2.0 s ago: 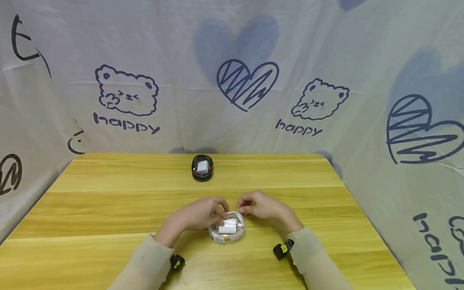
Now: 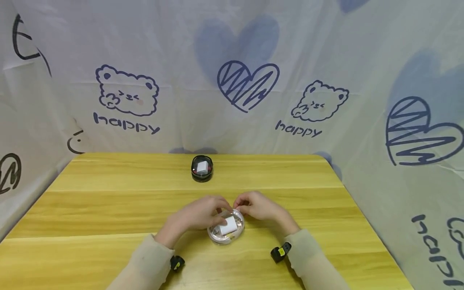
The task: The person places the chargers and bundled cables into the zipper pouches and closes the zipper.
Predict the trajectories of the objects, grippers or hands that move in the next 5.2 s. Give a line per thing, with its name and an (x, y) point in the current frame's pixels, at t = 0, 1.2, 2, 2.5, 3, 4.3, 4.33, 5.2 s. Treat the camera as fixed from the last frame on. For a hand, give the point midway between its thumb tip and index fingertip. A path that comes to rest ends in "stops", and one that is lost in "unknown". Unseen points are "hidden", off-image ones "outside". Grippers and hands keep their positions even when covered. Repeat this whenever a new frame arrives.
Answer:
left hand: (228, 214) (228, 218) (223, 213) (223, 213) (216, 208) (225, 217) (225, 217) (229, 218)

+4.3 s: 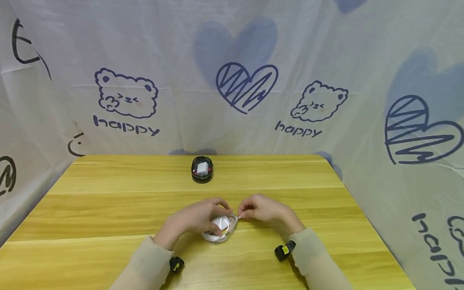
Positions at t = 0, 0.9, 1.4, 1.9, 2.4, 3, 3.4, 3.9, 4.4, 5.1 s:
clear white zipper pouch with charger and cable: (220, 226) (224, 226) (225, 226) (226, 226) (226, 226) (227, 225) (226, 226) (226, 225) (227, 220) (231, 197)
left hand: (226, 218) (230, 219) (230, 218) (228, 219) (227, 219) (228, 216) (221, 211) (220, 219) (222, 215) (227, 196)
right hand: (238, 212) (238, 207) (240, 208) (238, 207) (240, 211) (239, 209) (239, 206) (230, 219) (231, 214) (237, 192)

